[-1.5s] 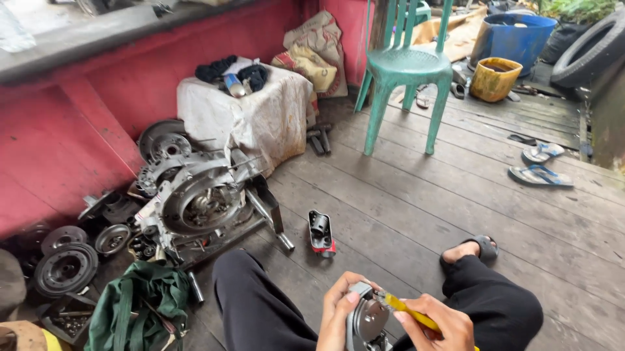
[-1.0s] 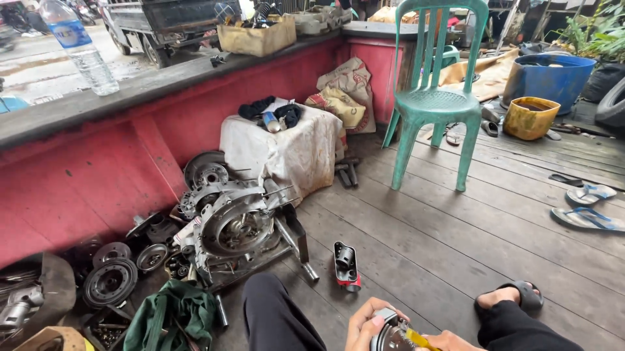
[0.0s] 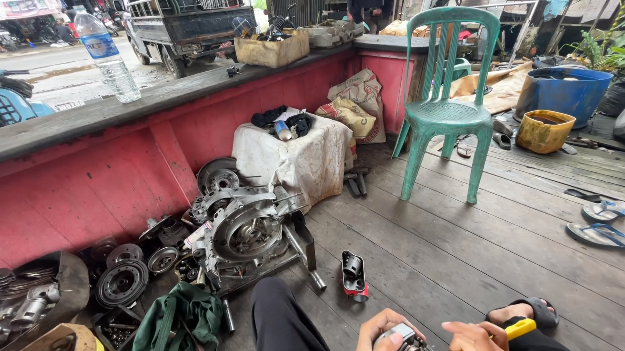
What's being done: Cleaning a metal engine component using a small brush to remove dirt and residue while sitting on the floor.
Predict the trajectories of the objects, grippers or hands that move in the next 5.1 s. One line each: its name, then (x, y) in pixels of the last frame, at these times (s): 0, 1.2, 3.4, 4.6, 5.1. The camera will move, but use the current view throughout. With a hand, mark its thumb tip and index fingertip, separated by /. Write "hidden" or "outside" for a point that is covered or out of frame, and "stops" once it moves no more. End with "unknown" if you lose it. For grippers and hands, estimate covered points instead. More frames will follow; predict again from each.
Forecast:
silver metal engine component: (405, 340) (369, 329) (385, 317) outside outside
small yellow-handled brush: (498, 337) (438, 302) hidden outside outside
left hand: (398, 341)/(409, 331) (361, 318)/(381, 316) (376, 320)/(391, 313) (380, 340)/(386, 329) (388, 348)/(392, 333)
right hand: (464, 338)/(464, 329) (395, 318)/(392, 306) (464, 281)/(460, 278) (421, 341)/(422, 336) outside/(424, 346)

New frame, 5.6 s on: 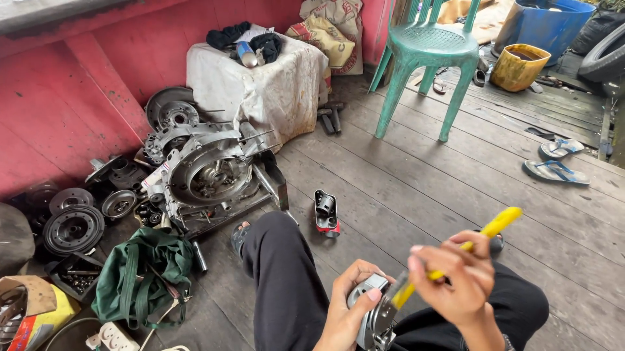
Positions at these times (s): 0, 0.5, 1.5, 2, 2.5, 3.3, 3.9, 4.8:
silver metal engine component: (376, 312) (369, 305) (386, 300) (425, 308) (429, 313) (388, 287) (367, 245) (378, 266)
small yellow-handled brush: (451, 257) (439, 303) (412, 345) (454, 302) (455, 304) (430, 271) (443, 317) (401, 334)
left hand: (378, 296)/(382, 280) (353, 272)/(368, 267) (361, 279)/(379, 255) (415, 343)/(400, 277) (420, 350)/(417, 327) (374, 279)/(391, 259) (339, 223)/(372, 213) (367, 245)/(379, 226)
right hand: (415, 250)/(417, 250) (457, 286)/(417, 286) (410, 336)/(403, 307) (482, 315)/(446, 272) (482, 324)/(450, 279) (386, 287)/(405, 243) (451, 302)/(444, 288) (397, 327)/(402, 318)

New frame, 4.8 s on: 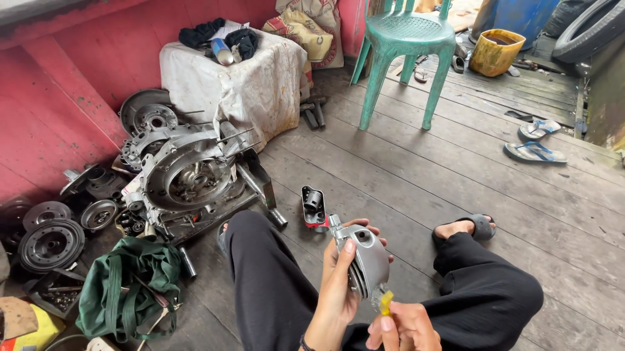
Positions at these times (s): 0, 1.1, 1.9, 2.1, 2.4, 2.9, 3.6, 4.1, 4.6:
silver metal engine component: (364, 261) (352, 251) (354, 257) (360, 260) (356, 263) (363, 265) stops
small yellow-handled brush: (391, 327) (363, 293) (364, 318) (377, 315) (372, 321) (388, 316) (398, 312) (408, 317) (420, 317)
left hand: (352, 240)/(363, 220) (322, 225)/(348, 213) (328, 231)/(353, 220) (334, 235)/(357, 222) (338, 242)/(355, 226) (364, 265)/(370, 239) (369, 269)/(368, 239) (377, 275)/(370, 243) (382, 272)/(374, 243)
right hand: (387, 320)/(391, 311) (371, 280)/(361, 285) (365, 323)/(371, 316) (377, 320)/(379, 313) (373, 324)/(379, 320) (387, 321)/(387, 314) (396, 308)/(398, 300) (402, 307)/(402, 298) (407, 310)/(408, 299)

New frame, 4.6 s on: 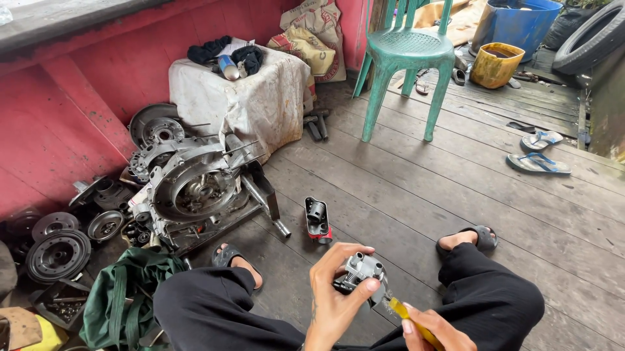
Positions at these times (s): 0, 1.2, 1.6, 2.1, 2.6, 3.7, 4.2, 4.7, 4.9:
silver metal engine component: (363, 276) (356, 276) (346, 269) (353, 274) (353, 272) (350, 274) (351, 272) stops
small yellow-handled brush: (422, 329) (385, 334) (374, 339) (391, 331) (392, 334) (400, 338) (406, 333) (413, 318) (419, 312)
left hand: (383, 283)/(374, 254) (330, 255)/(350, 240) (307, 246)/(335, 237) (314, 252)/(341, 241) (322, 254)/(342, 240) (354, 273)/(354, 249) (367, 278)/(357, 251) (373, 278)/(356, 249) (368, 276)/(355, 250)
right hand: (409, 321)/(410, 311) (380, 329)/(385, 319) (368, 333)/(373, 324) (383, 326)/(388, 319) (385, 328)/(388, 318) (391, 327)/(394, 319) (392, 322)/(397, 317) (393, 310)/(398, 299) (395, 306)/(398, 294)

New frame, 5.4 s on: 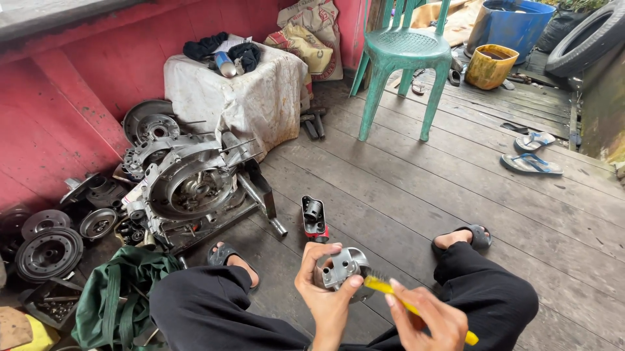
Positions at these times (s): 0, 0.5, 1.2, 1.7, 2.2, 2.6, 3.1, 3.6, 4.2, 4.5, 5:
silver metal engine component: (344, 272) (343, 274) (342, 271) (340, 270) (340, 267) (340, 263) (340, 257) (344, 259) (357, 268) (358, 277) (356, 277)
small yellow-handled brush: (420, 309) (417, 305) (412, 308) (412, 301) (401, 298) (392, 291) (435, 265) (446, 254) (440, 260) (425, 268) (441, 268)
left hand: (366, 275)/(343, 251) (360, 276)/(339, 254) (357, 275)/(338, 254) (354, 271)/(337, 251) (353, 269)/(336, 248) (352, 263)/(335, 244) (358, 255)/(339, 236) (359, 257)/(340, 237) (321, 231)/(359, 227) (340, 244)/(370, 233) (337, 244)/(373, 239)
right hand: (393, 297)/(395, 285) (390, 297)/(392, 285) (389, 298)/(391, 287) (389, 293)/(390, 283) (386, 291)/(384, 282) (381, 285)/(381, 275) (396, 270)/(394, 263) (408, 259)/(401, 250) (412, 265)/(411, 265) (396, 281)/(398, 271) (394, 280)/(401, 274)

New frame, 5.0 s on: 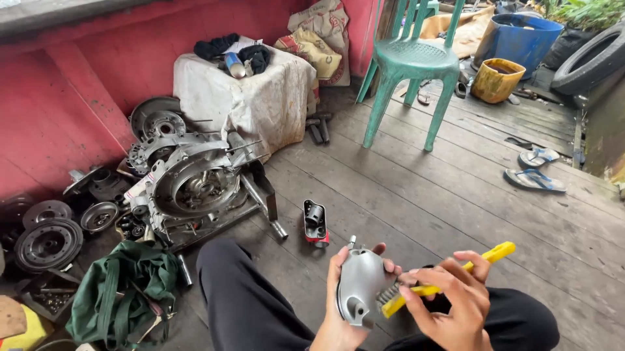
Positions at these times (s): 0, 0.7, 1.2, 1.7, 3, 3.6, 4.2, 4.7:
silver metal engine component: (360, 286) (349, 281) (360, 279) (358, 289) (367, 294) (370, 302) (390, 310) (388, 319)
small yellow-handled brush: (447, 280) (409, 251) (410, 223) (407, 243) (420, 242) (421, 244) (428, 234) (420, 265)
left hand: (342, 251)/(378, 248) (324, 246)/(367, 230) (348, 242)/(383, 233) (350, 251)/(385, 249) (354, 256)/(378, 253) (358, 259)/(383, 253) (377, 261)/(400, 251) (382, 267)/(391, 249)
right hand: (399, 290)/(406, 284) (379, 259)/(377, 259) (387, 230)/(381, 231) (389, 245)/(382, 247) (393, 245)/(390, 246) (395, 242)/(391, 241) (403, 240)/(395, 239) (393, 277)/(386, 285)

